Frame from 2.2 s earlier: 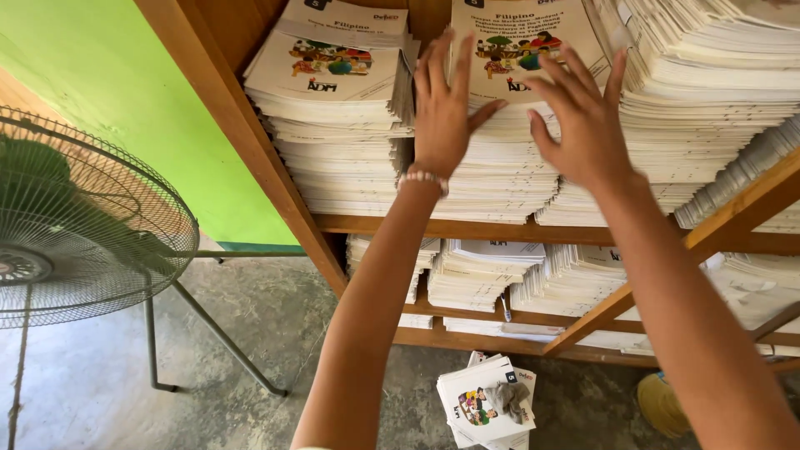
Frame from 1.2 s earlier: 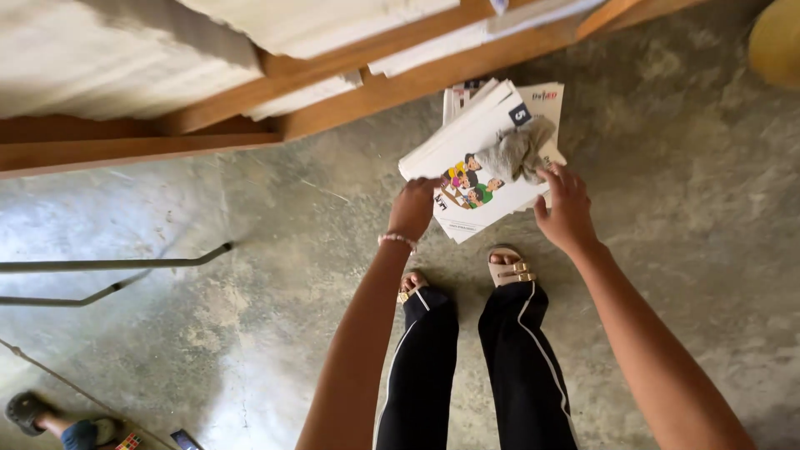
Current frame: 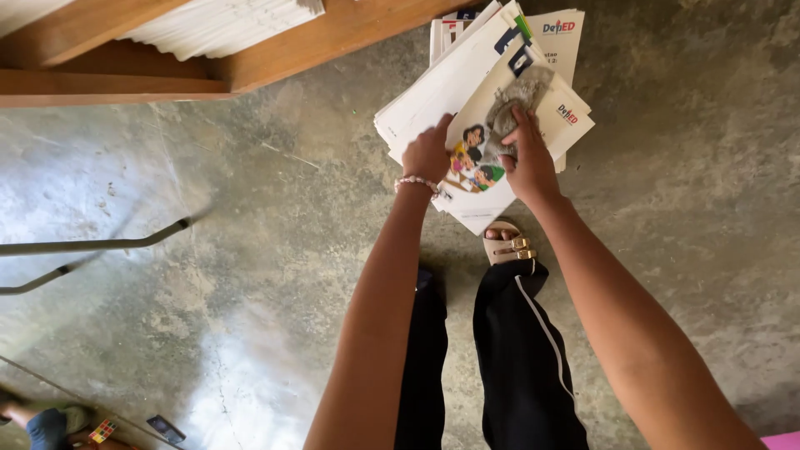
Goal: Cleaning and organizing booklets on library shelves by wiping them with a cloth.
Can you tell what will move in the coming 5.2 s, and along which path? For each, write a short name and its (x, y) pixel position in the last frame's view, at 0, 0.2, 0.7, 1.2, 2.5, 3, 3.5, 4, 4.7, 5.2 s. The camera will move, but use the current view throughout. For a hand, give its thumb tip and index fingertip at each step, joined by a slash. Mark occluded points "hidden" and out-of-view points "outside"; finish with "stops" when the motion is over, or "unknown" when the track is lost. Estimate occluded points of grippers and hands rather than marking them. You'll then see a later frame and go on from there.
grey cleaning cloth: (515, 110) (492, 141) hidden hidden hidden hidden hidden hidden hidden hidden
Filipino 5 booklet with family cover: (500, 135) (502, 156) hidden hidden hidden hidden hidden hidden hidden hidden
left hand: (455, 159)/(453, 123) (457, 189)/(462, 141) outside unknown
right hand: (499, 161)/(504, 146) (487, 180)/(492, 171) unknown

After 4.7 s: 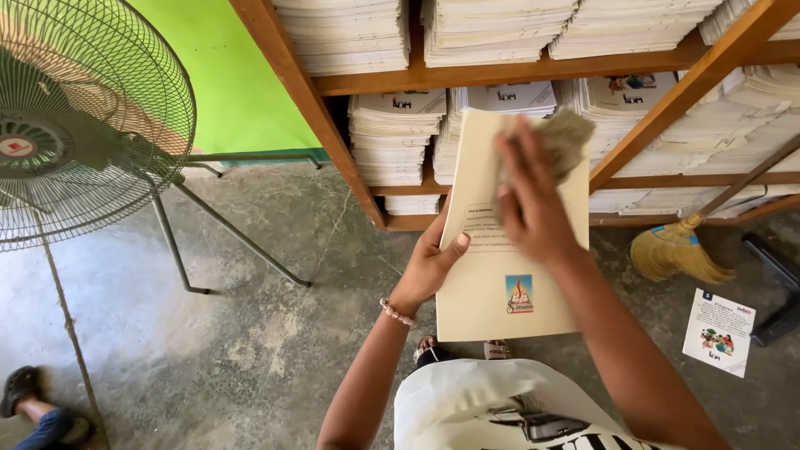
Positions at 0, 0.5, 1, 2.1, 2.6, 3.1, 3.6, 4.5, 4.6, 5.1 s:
grey cleaning cloth: (554, 148) (563, 174) (514, 171) (575, 180) (568, 165) (547, 283) (494, 258) stops
Filipino 5 booklet with family cover: (515, 228) (508, 230) (544, 257) (489, 187) (493, 199) (409, 222) (454, 252) (604, 104) (631, 24) outside
left hand: (470, 232)/(461, 187) (451, 221)/(450, 194) (480, 255)/(492, 210) (427, 211)/(443, 191) (429, 222)/(436, 206) (375, 240)/(377, 232) (448, 255)/(447, 251) (517, 212)/(472, 142) (524, 178)/(462, 75) outside
right hand: (506, 186)/(503, 137) (574, 151)/(572, 108) (513, 156)/(521, 109) (577, 180)/(611, 143) (559, 159)/(594, 124) (537, 246)/(554, 233) (489, 297)/(490, 256) (672, 207)/(699, 155) (706, 131)/(754, 70) outside

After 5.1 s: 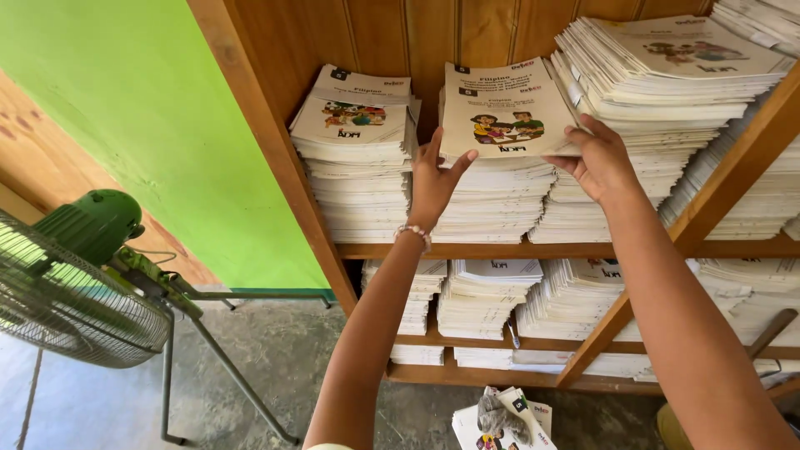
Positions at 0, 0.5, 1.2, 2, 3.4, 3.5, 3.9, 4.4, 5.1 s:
grey cleaning cloth: (500, 416) (500, 416) (500, 416) (500, 416) (500, 416) (500, 416) (500, 416) (506, 421) (523, 368)
Filipino 5 booklet with family cover: (506, 112) (502, 102) (496, 98) (494, 95) hidden hidden hidden hidden hidden
Filipino 5 booklet with family cover: (502, 430) (502, 430) (502, 430) (502, 430) (502, 430) (502, 430) (502, 430) (505, 429) (553, 391)
left hand: (475, 156)/(438, 132) (471, 142)/(441, 118) (463, 133)/(443, 112) (462, 133)/(443, 113) (469, 426)/(467, 413) (463, 426)/(459, 415) (474, 436)/(470, 424) (480, 444)/(477, 429) (516, 429)/(519, 414)
right hand: (572, 126)/(579, 118) (550, 147)/(548, 127) (539, 130)/(540, 119) (536, 133)/(536, 118) outside/(522, 441) outside outside/(500, 437) outside/(515, 442) (516, 377)/(527, 355)

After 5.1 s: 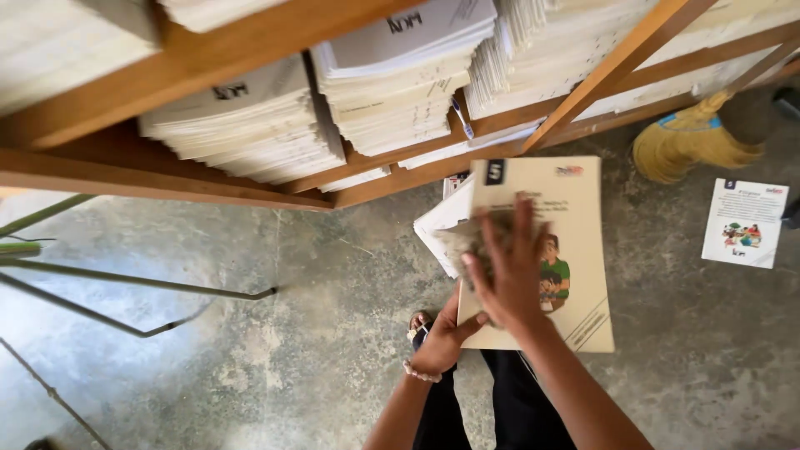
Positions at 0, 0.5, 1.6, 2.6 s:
grey cleaning cloth: (481, 240) outside (538, 445) (728, 368)
Filipino 5 booklet with family cover: (538, 255) (586, 410) outside outside
left hand: (482, 315)/(484, 285) outside/(474, 418) outside/(362, 436) outside
right hand: (472, 252)/(487, 205) outside/(382, 415) outside/(497, 416) (723, 363)/(723, 331)

